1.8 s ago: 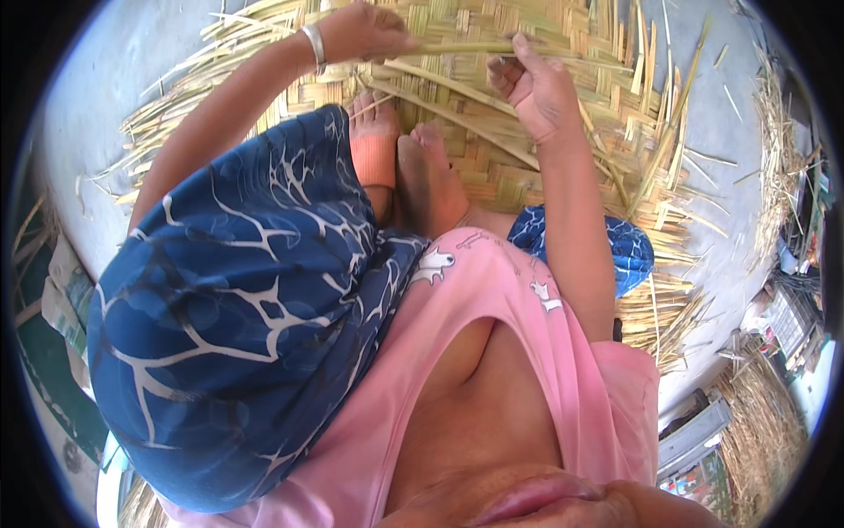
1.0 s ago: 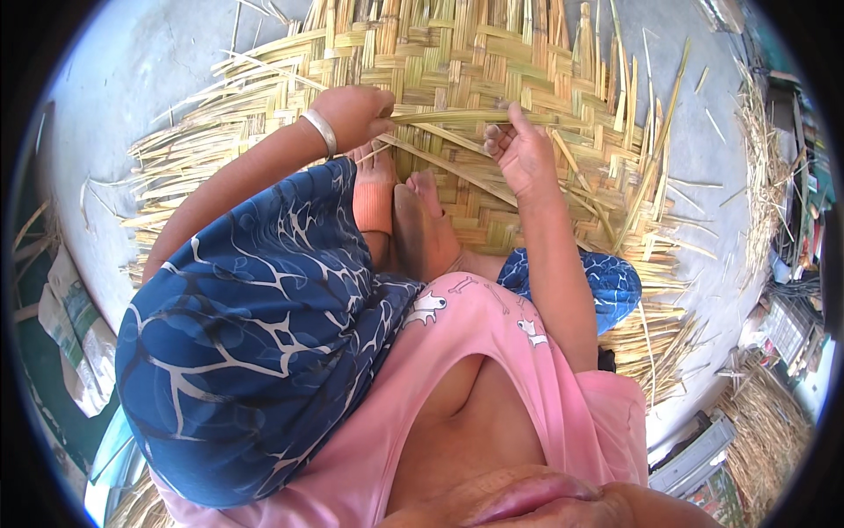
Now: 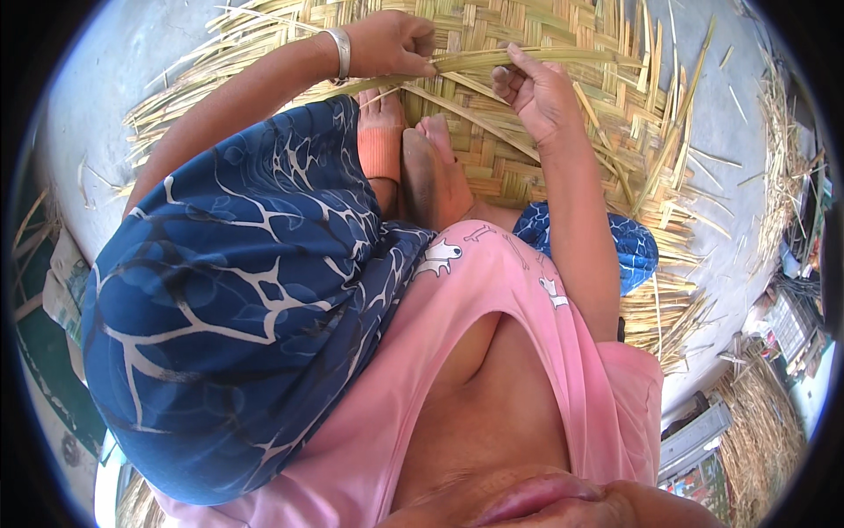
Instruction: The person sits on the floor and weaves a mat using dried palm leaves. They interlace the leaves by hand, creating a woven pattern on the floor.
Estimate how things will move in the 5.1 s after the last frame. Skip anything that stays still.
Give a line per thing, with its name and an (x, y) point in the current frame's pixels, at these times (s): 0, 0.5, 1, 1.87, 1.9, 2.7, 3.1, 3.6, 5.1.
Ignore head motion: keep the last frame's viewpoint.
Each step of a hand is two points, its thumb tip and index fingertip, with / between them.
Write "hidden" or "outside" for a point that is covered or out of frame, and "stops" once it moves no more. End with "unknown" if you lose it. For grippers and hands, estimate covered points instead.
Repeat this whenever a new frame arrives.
long green-yellow leaf strip: (459, 61) (450, 56) (445, 64) (434, 59) (434, 59) (445, 56) (456, 74) (454, 66) outside
left hand: (428, 69)/(417, 56) (428, 61)/(413, 54) (410, 56)/(404, 70) (388, 71)/(390, 59) (389, 70)/(392, 58) (404, 63)/(397, 70) (423, 69)/(411, 92) (424, 71)/(414, 75) outside
right hand: (513, 47)/(505, 49) (493, 46)/(486, 48) (492, 59)/(485, 47) (510, 47)/(501, 54) (505, 48)/(496, 54) (496, 61)/(480, 70) (495, 68)/(483, 54) (498, 60)/(482, 58) outside

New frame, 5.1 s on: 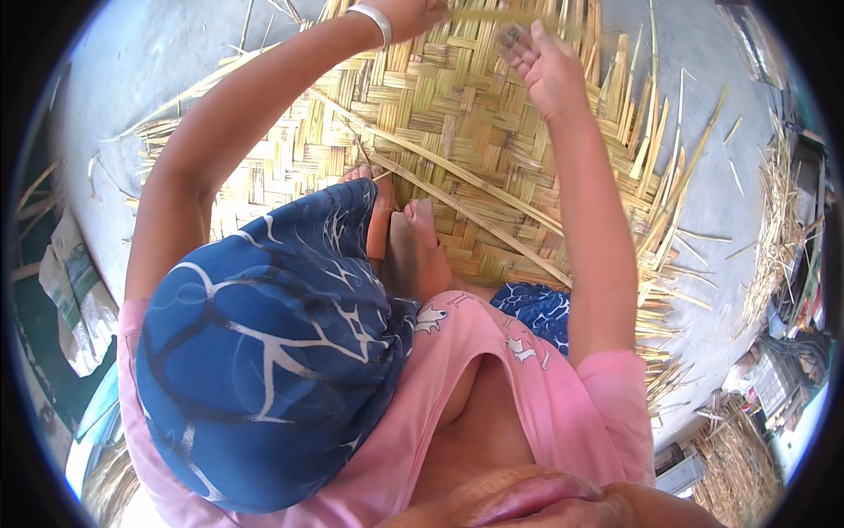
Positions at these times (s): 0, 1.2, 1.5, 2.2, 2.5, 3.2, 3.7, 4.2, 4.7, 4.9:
long green-yellow leaf strip: (475, 15) (377, 48) (381, 42) (375, 5) outside (369, 2) (390, 10) (384, 17) (376, 20) (364, 16)
left hand: (441, 15)/(436, 12) outside outside (409, 8)/outside (388, 10)/outside (498, 32)/(510, 18) (511, 28)/(497, 25) (512, 18)/(498, 24) (519, 30)/(509, 33) (523, 32)/(512, 34)
right hand: (534, 27)/(522, 24) outside outside outside (550, 4)/outside (553, 56)/(552, 47) (573, 41)/(572, 30) (535, 12)/(550, 16) (562, 16)/(556, 13) (583, 25)/(575, 17)

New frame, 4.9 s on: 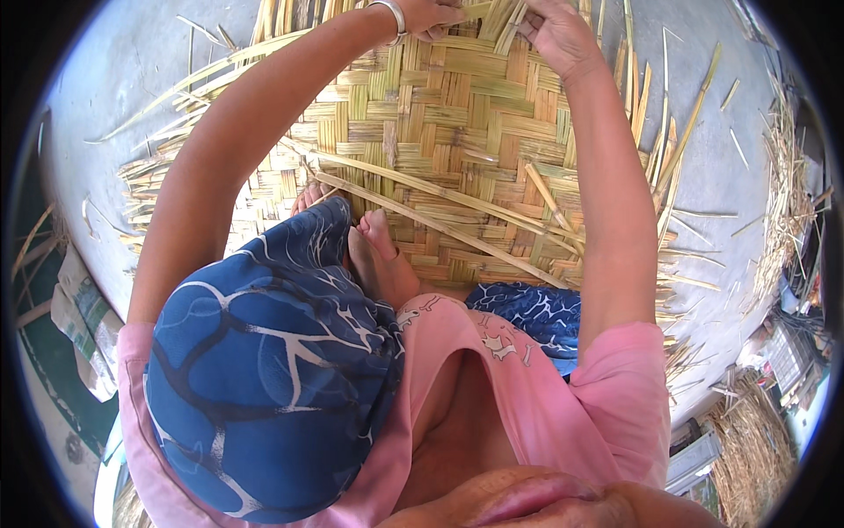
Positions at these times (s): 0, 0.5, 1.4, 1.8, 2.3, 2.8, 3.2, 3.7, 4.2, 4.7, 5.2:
long green-yellow leaf strip: (293, 38) (301, 40) (312, 38) (307, 38) (261, 48) (214, 70) (225, 63) (320, 35) (280, 42) (274, 43) (381, 30)
left hand: (465, 15)/(456, 19) (452, 2)/(449, 2) outside outside/(452, 1) (463, 27)/(451, 14) (451, 21)/(451, 18) (457, 28)/(458, 24) (513, 43)/(521, 23) (525, 51)/(518, 38) (520, 54)/(514, 43) (530, 74)/(526, 31)
right hand: outside (532, 1)/outside (518, 3)/outside (515, 2)/outside (529, 14)/(524, 5) (534, 12)/(530, 2) (531, 23)/(531, 20) (540, 33)/(543, 29) (574, 46)/(573, 36) (577, 14)/(574, 21) (581, 2)/(588, 6)

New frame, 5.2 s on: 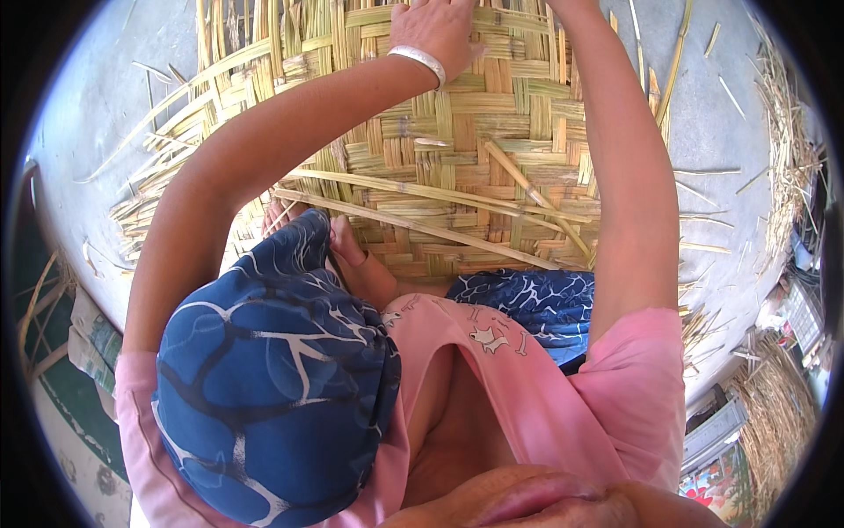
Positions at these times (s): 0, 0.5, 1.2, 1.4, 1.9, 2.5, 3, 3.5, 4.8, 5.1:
long green-yellow leaf strip: (310, 33) (310, 33) (310, 33) (310, 33) (253, 47) (257, 47) (229, 61) (202, 76) (226, 64) (226, 64)
left hand: (480, 43)/outside (472, 40)/outside (464, 31)/outside (469, 15)/outside (486, 17)/(479, 9) outside outside outside (290, 76)/(289, 61) (191, 77)/(204, 61)
right hand: outside outside outside outside outside outside outside outside (385, 48)/(411, 7) (402, 49)/(427, 12)

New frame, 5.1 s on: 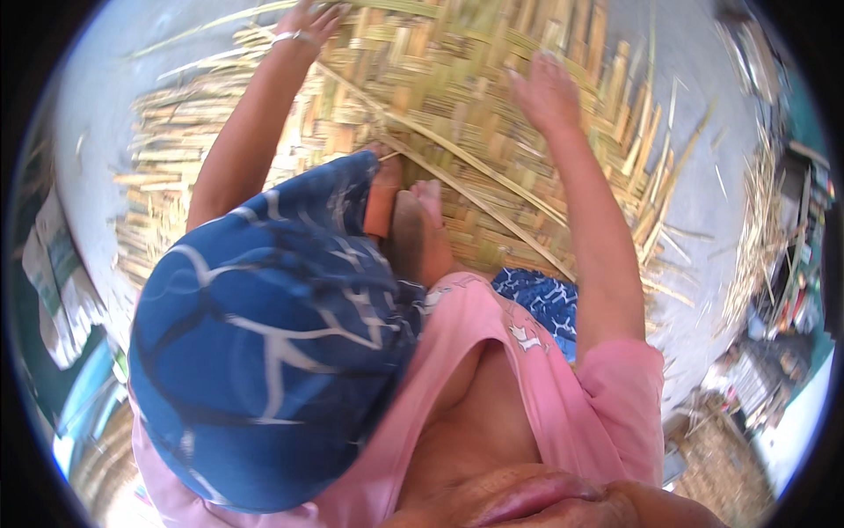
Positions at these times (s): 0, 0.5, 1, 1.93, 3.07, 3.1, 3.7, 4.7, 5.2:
long green-yellow leaf strip: (346, 3) (367, 4) outside (401, 5) hidden hidden (304, 13) stops
pair of long tan leaf strips: (455, 166) (455, 166) (455, 166) (455, 166) (455, 166) (455, 166) (489, 192) (477, 154) (434, 80)
left hand: (304, 0)/outside outside outside outside (396, 109)/(401, 92) (405, 129)/(414, 110) (422, 152)/(420, 136) (355, 156)/(378, 140) (350, 82)/(379, 61)
right hand: (513, 71)/(538, 52) (412, 13)/outside (414, 9)/(430, 7) (409, 14)/(413, 1) (489, 173)/(487, 163) (493, 185)/(491, 176) (503, 213)/(475, 213) (517, 156)/(502, 158) (507, 64)/(499, 73)

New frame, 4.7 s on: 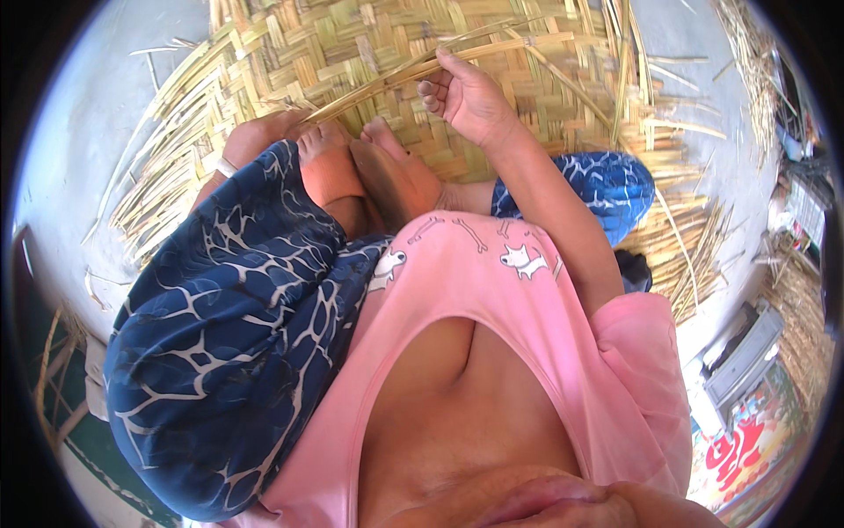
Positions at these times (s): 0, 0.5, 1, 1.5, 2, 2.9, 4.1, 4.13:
pair of long tan leaf strips: (409, 74) (327, 37) (322, 24) (359, 50) (386, 35) hidden (513, 1) outside
left hand: (294, 140)/(308, 113) (257, 84)/(269, 52) (279, 62)/(283, 69) (319, 105)/(315, 97) (300, 75)/(287, 75) unknown
right hand: (441, 51)/(429, 61) outside outside (398, 8)/(398, 15) outside outside outside outside

